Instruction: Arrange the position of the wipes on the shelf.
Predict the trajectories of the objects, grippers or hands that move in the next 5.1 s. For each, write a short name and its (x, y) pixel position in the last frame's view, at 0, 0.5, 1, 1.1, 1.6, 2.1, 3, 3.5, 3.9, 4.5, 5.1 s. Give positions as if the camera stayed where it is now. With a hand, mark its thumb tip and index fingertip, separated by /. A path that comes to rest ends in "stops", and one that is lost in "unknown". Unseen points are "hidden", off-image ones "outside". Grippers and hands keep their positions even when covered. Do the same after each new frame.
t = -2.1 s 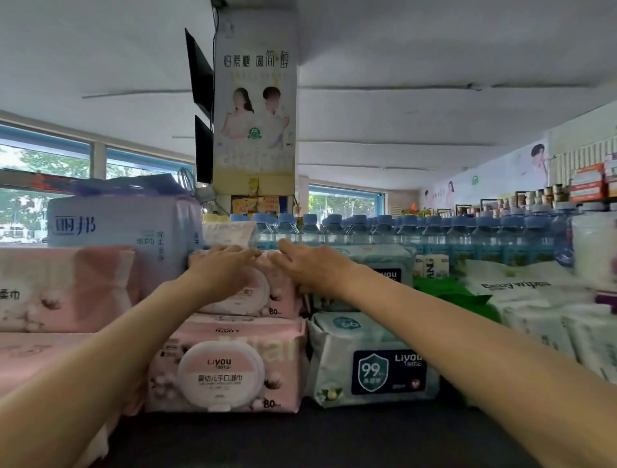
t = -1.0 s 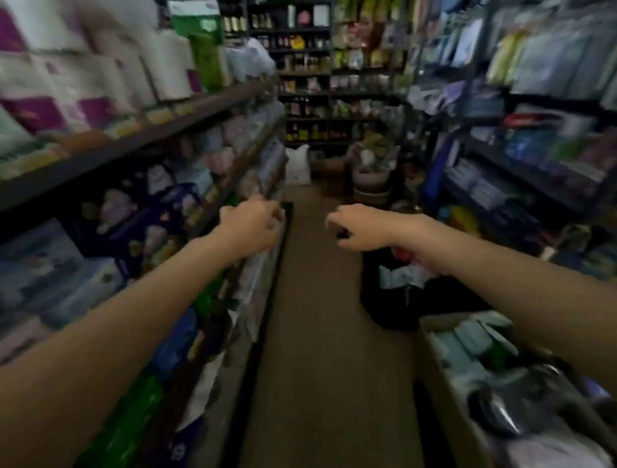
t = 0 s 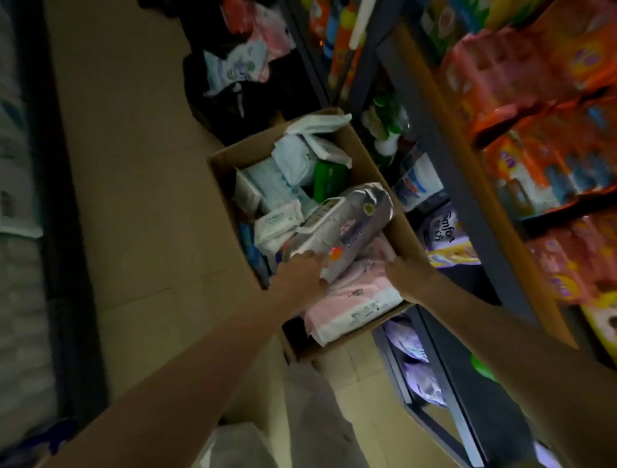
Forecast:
pink Liyou baby wipes pack: (352, 302) (353, 304) (244, 221) outside hidden hidden hidden hidden hidden hidden hidden
left hand: (319, 278)/(323, 259) (346, 280)/(344, 267) (240, 279)/(231, 188) outside/(7, 145) unknown
right hand: (393, 268)/(386, 263) (394, 268)/(387, 264) (131, 148)/(165, 139) unknown

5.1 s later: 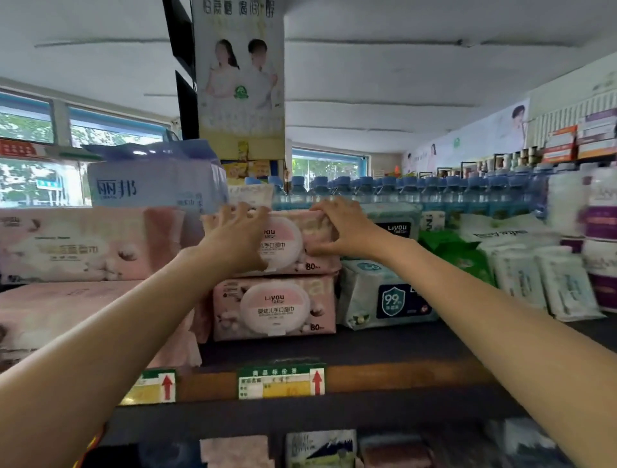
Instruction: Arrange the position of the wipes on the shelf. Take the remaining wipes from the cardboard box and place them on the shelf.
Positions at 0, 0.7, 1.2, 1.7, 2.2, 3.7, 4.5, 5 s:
pink Liyou baby wipes pack: (281, 243) hidden hidden hidden hidden hidden (340, 241) (340, 241)
small white wipes packet: hidden hidden hidden hidden hidden hidden outside (615, 152)
left hand: (268, 260)/(269, 207) outside unknown

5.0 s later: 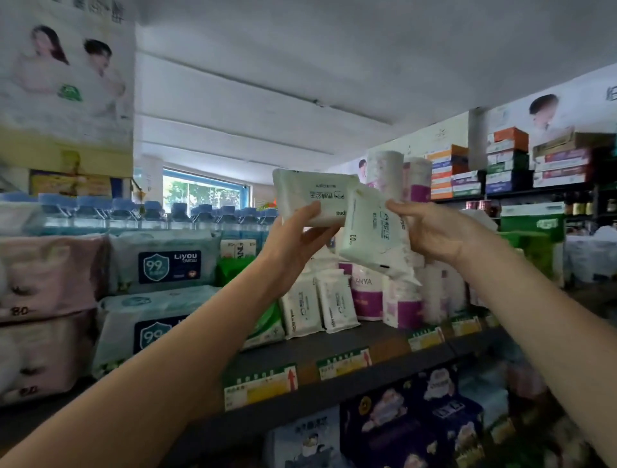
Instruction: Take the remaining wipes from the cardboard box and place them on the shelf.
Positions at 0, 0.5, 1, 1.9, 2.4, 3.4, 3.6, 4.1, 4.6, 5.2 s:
small white wipes packet: (314, 196) (310, 261) (292, 259) (301, 302) (308, 307) (311, 311) stops
small white wipes packet: (378, 234) (361, 266) (337, 255) (344, 287) (354, 289) (353, 305) stops
left hand: (319, 206)/(323, 202) (286, 269)/(283, 262) (289, 260)/(283, 249) (315, 273)/(314, 267) (313, 277)/(316, 261) (306, 290)/(309, 275) (331, 292)/(336, 282) outside unknown
right hand: (383, 206)/(373, 201) (329, 235)/(330, 235) (334, 228)/(335, 228) (335, 255)/(336, 256) (351, 260)/(351, 260) (353, 276)/(345, 265) (376, 278)/(361, 271) unknown

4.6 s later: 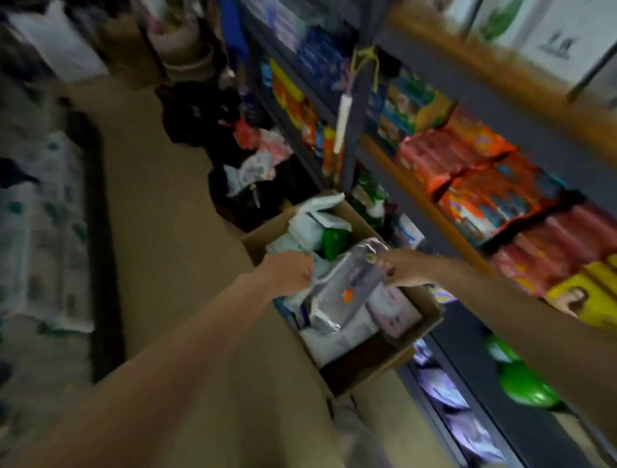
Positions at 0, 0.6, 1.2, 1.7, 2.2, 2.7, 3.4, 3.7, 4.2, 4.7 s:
small white wipes packet: hidden hidden hidden (275, 239) (244, 220) outside hidden hidden hidden hidden
small white wipes packet: (321, 203) (321, 203) (338, 200) (317, 216) (302, 205) (3, 170) hidden hidden hidden hidden
left hand: (307, 273)/(310, 272) (286, 252)/(285, 248) (288, 245)/(288, 240) (272, 230)/(268, 229) (237, 223)/(236, 216) outside unknown
right hand: (384, 280)/(382, 272) (312, 242)/(314, 226) (312, 205)/(309, 202) (313, 216)/(318, 215) (293, 193)/(297, 193) outside unknown

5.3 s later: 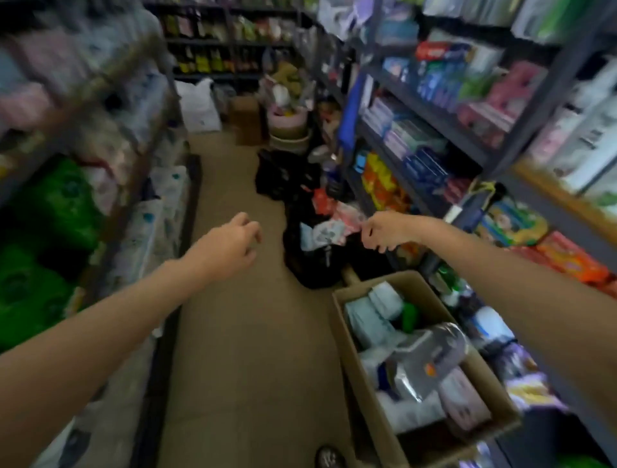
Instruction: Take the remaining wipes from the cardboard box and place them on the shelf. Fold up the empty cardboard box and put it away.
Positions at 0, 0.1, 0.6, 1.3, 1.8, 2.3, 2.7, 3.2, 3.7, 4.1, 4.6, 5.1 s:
teal Liyou wipes pack: (386, 300) (386, 300) (386, 296) (381, 262) (218, 112) hidden hidden hidden hidden hidden hidden hidden
left hand: (255, 249)/(258, 238) (297, 261)/(302, 251) (359, 293)/(359, 291) (385, 275)/(369, 252) (244, 154)/(198, 109) unknown
right hand: (364, 241)/(361, 243) (393, 263)/(395, 266) (391, 295)/(391, 299) (378, 244)/(387, 242) outside/(204, 1) unknown

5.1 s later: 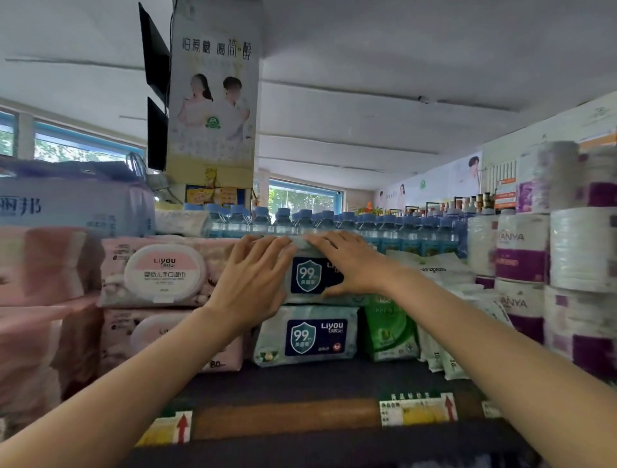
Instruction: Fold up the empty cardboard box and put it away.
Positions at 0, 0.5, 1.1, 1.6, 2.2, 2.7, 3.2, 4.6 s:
teal Liyou wipes pack: hidden hidden hidden hidden hidden hidden outside (327, 283)
left hand: (279, 285)/(284, 251) (475, 420)/(481, 367) unknown
right hand: (316, 293)/(303, 230) (566, 407)/(547, 332) unknown

